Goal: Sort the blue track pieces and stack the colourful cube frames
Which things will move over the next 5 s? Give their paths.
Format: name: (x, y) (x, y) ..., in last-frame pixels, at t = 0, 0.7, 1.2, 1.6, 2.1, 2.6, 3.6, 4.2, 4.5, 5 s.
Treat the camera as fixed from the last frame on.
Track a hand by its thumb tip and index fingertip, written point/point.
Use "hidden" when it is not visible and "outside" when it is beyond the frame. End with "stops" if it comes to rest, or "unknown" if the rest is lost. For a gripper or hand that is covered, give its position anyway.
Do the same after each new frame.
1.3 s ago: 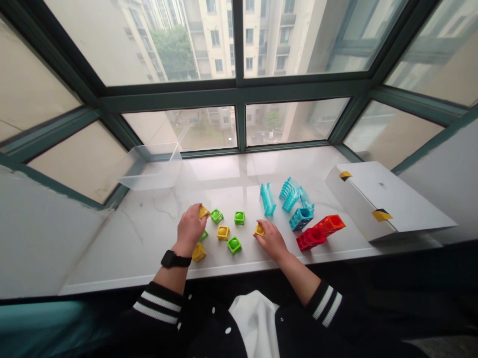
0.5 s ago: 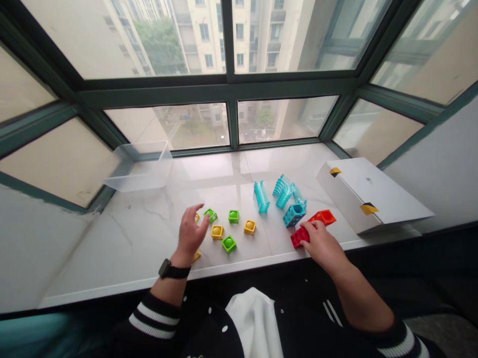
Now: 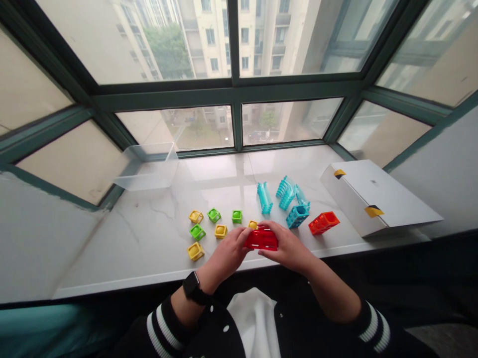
red cube frame: (272, 240) (261, 229) (239, 222) (226, 204) (224, 210) (229, 209) stops
red cube frame: (260, 239) (248, 227) (224, 227) (214, 245) (219, 242) stops
red cube frame: (249, 240) (208, 223) (205, 224) (206, 228) (208, 227) (213, 226) (218, 224) stops
blue cube frame: (302, 212) (302, 212) (302, 212) (302, 212) (302, 212) (302, 212) hidden (243, 211) (239, 216) (240, 214)
blue cube frame: (296, 217) (296, 217) (296, 217) (296, 217) (296, 217) (296, 217) (286, 219) (217, 224) (220, 225) (237, 237)
blue cube frame: (291, 221) (291, 221) (291, 221) (291, 221) (291, 221) (291, 221) (282, 224) (211, 227) (214, 228) (197, 219)
left hand: (249, 245)/(255, 230) (212, 226)/(213, 213) (223, 232)/(225, 220) (213, 248)/(218, 234) (211, 246)/(209, 228) (216, 224)/(213, 212) (227, 216)/(227, 212) (217, 228)/(216, 215) (220, 230)/(221, 214) (205, 212)/(205, 211)
right hand: (259, 251)/(257, 228) (251, 236)/(254, 225) (231, 230)/(235, 219) (222, 210)/(225, 200) (220, 213)/(221, 205) (236, 225)/(238, 212) (287, 219)/(282, 213) (243, 215)/(242, 206) (235, 226)/(233, 210) (240, 242)/(229, 229)

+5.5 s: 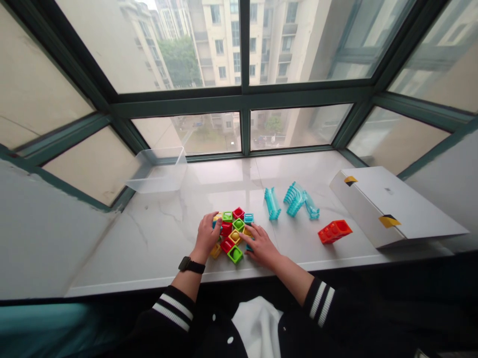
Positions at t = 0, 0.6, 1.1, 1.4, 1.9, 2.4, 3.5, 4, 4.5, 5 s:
yellow cube frame: (217, 216) (217, 216) (217, 216) (217, 216) (217, 216) hidden (210, 219) (200, 219) stops
yellow cube frame: (247, 232) (247, 232) (247, 232) (247, 232) (247, 232) (247, 232) (233, 226) (228, 229) (222, 232) (222, 232)
yellow cube frame: (216, 252) (216, 252) (216, 252) (216, 252) (216, 252) hidden (215, 255) (201, 254) (191, 258) (191, 258)
green cube frame: (227, 217) (227, 217) (227, 217) (227, 217) (227, 217) (231, 213) (217, 212) (209, 214) stops
green cube frame: (238, 225) (238, 225) (238, 225) (238, 225) (238, 225) hidden (225, 218) (215, 222) stops
green cube frame: (235, 255) (235, 255) (235, 255) (235, 255) (235, 255) (235, 255) (235, 255) (220, 252) (215, 256) (215, 256)
red cube frame: (238, 214) (238, 214) (238, 214) (238, 214) (238, 214) (238, 214) (226, 207) (219, 211) stops
red cube frame: (227, 246) (227, 246) (227, 246) (227, 246) (227, 246) (228, 246) (226, 250) (211, 251) (204, 252) (204, 252)
red cube frame: (226, 230) (226, 230) (226, 230) (226, 230) (226, 230) hidden (217, 224) (206, 227) stops
blue cube frame: (249, 249) (254, 244) (254, 244) (254, 244) (254, 244) (253, 244) (241, 237) (233, 243) (227, 246) (227, 246)
blue cube frame: (215, 225) (216, 233) (216, 233) (216, 233) (216, 233) hidden (215, 238) (200, 238) (194, 239) (194, 239)
orange cube frame: (343, 229) (343, 229) (280, 234) (264, 226) (257, 228) (257, 229) hidden hidden (233, 235) (233, 235)
orange cube frame: (332, 233) (297, 235) (269, 238) (223, 215) (232, 223) (239, 229) (226, 232) (214, 236) (208, 238) (208, 238)
orange cube frame: (323, 236) (290, 238) (261, 240) (217, 223) (210, 226) hidden (209, 232) (195, 232) stops
left hand: (220, 219)/(220, 213) (215, 233)/(208, 218) (269, 252)/(266, 229) (222, 224)/(217, 210) (203, 220)/(200, 212) (231, 216)/(232, 207) (231, 258)/(209, 234) (214, 255)/(192, 231) (198, 251)/(192, 234) (266, 203)/(263, 204)
right hand: (247, 251)/(238, 234) (301, 218)/(299, 209) (278, 237)/(276, 229) (264, 229)/(264, 222) (261, 233)/(258, 221) (250, 241)/(255, 222) (233, 214)/(231, 206) (216, 220)/(216, 215) (262, 210)/(258, 203) (281, 203)/(278, 200)

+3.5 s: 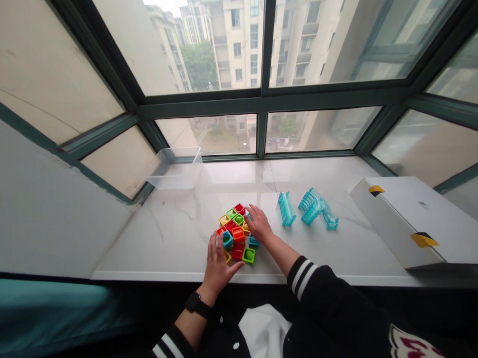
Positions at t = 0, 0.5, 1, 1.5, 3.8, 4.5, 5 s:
yellow cube frame: (224, 220) (213, 219) stops
yellow cube frame: (246, 229) (240, 231) (234, 234) stops
yellow cube frame: (227, 257) (213, 254) (203, 257) stops
green cube frame: (232, 214) (223, 215) stops
green cube frame: (238, 220) (228, 223) stops
green cube frame: (249, 256) (233, 255) (227, 257) stops
red cube frame: (240, 209) (232, 212) stops
red cube frame: (238, 253) (222, 252) (217, 252) stops
red cube frame: (231, 226) (219, 228) stops
blue cube frame: (253, 241) (245, 246) (240, 248) stops
blue cube frame: (227, 240) (212, 238) (207, 238) stops
orange cube frame: (238, 235) (226, 237) (221, 239) stops
orange cube frame: (221, 233) (208, 231) stops
straight translucent blue track: (286, 209) (286, 209) (286, 209) (286, 208) (290, 245) (290, 245) (272, 246)
bunch of curved blue tracks: (311, 205) (311, 205) (311, 205) (311, 205) (309, 206) (267, 223) (270, 226)
left hand: (242, 261)/(222, 235) (224, 257)/(205, 230) (211, 251)/(206, 234) (280, 208)/(276, 208) (315, 197)/(309, 201) (270, 223)/(268, 220) (272, 239)/(264, 228)
right hand: (246, 217)/(244, 208) (229, 221)/(228, 216) (277, 215)/(274, 208) (296, 209)/(293, 206) (313, 194)/(306, 198) (268, 219)/(268, 215) (276, 229)/(277, 215)

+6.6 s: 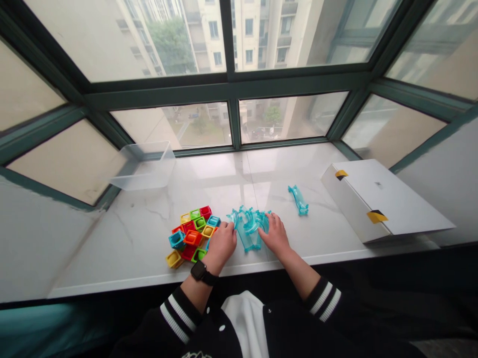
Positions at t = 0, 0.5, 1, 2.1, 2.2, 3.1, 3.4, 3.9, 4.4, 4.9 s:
straight translucent blue track: (250, 239) (247, 238) hidden (240, 247) (240, 247) (239, 244) (239, 244) (239, 244) (239, 241) (240, 239)
curved translucent blue track: (299, 200) (299, 200) (299, 200) (299, 200) (299, 200) (288, 194) (248, 211) (260, 207) (258, 215) (253, 221)
left hand: (235, 231)/(234, 232) (238, 226)/(238, 230) (258, 239)/(254, 232) (254, 223)/(246, 217) (253, 223)/(248, 222) (234, 222)/(232, 225) (227, 223)/(226, 227) (245, 226)/(244, 228) (255, 232)/(258, 218) (245, 254)/(244, 227)
right hand: (261, 227)/(265, 214) (257, 225)/(260, 213) (268, 224)/(271, 212) (260, 224)/(261, 210) (260, 224)/(261, 210) (287, 204)/(291, 196) (253, 223)/(254, 214) (265, 219)/(267, 212) (261, 225)/(265, 214) (258, 223)/(257, 212)

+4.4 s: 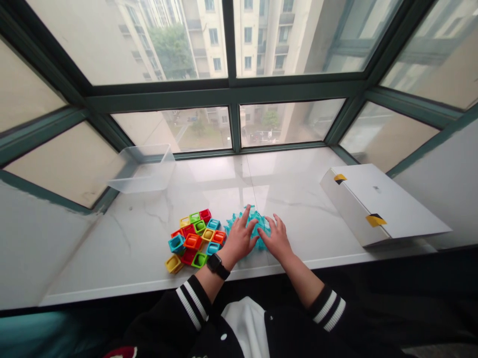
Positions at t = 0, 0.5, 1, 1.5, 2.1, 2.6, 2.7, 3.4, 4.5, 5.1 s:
straight translucent blue track: (242, 245) (242, 243) (235, 242) (226, 243) (228, 251) (238, 254) (238, 254) (237, 251) (235, 237) (237, 237)
bunch of curved blue tracks: (253, 226) (245, 229) (228, 231) (221, 230) (226, 227) (233, 229) (233, 229) (225, 230) (229, 233) (229, 233)
curved translucent blue track: (259, 219) (255, 224) (240, 225) (235, 225) (237, 223) (243, 225) (243, 225) (241, 223) hidden hidden
left hand: (256, 235)/(259, 222) (246, 258)/(245, 231) (226, 260)/(228, 240) (221, 246)/(217, 229) (234, 235)/(225, 218) (242, 240)/(234, 223) (242, 239)/(234, 222) (242, 267)/(245, 255) (244, 266)/(249, 257) (239, 240)/(241, 239)
right hand: (262, 228)/(266, 217) (259, 227)/(258, 216) (241, 235)/(243, 221) (237, 235)/(240, 220) (237, 235)/(241, 221) (246, 240)/(248, 228) (246, 239)/(248, 228) (248, 235)/(245, 225) (247, 248)/(246, 241) (246, 254)/(242, 249)

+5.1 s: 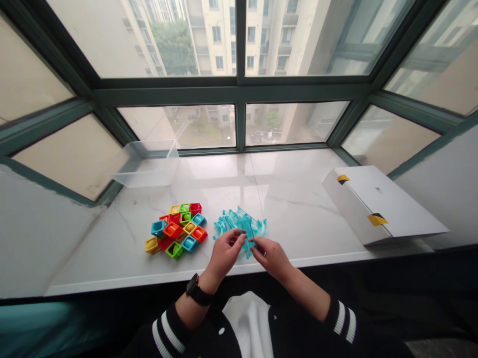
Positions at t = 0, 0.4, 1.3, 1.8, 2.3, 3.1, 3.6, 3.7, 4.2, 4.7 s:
straight translucent blue track: (248, 230) (246, 225) (277, 209) (271, 206) stops
left hand: (246, 235)/(247, 234) (239, 224)/(241, 225) (225, 236)/(227, 230) (221, 244)/(222, 234) (222, 244)/(222, 233) (223, 243)/(225, 231) (222, 243)/(224, 231) (222, 243)/(225, 231) (223, 243)/(224, 230) (223, 242)/(220, 228)
right hand: (252, 248)/(248, 244) (260, 242)/(253, 231) (280, 221)/(283, 212) (271, 217)/(276, 210) (268, 216)/(273, 208) (268, 217)/(273, 209) (269, 217)/(274, 209) (269, 217)/(274, 209) (269, 218)/(274, 209) (270, 221)/(269, 216)

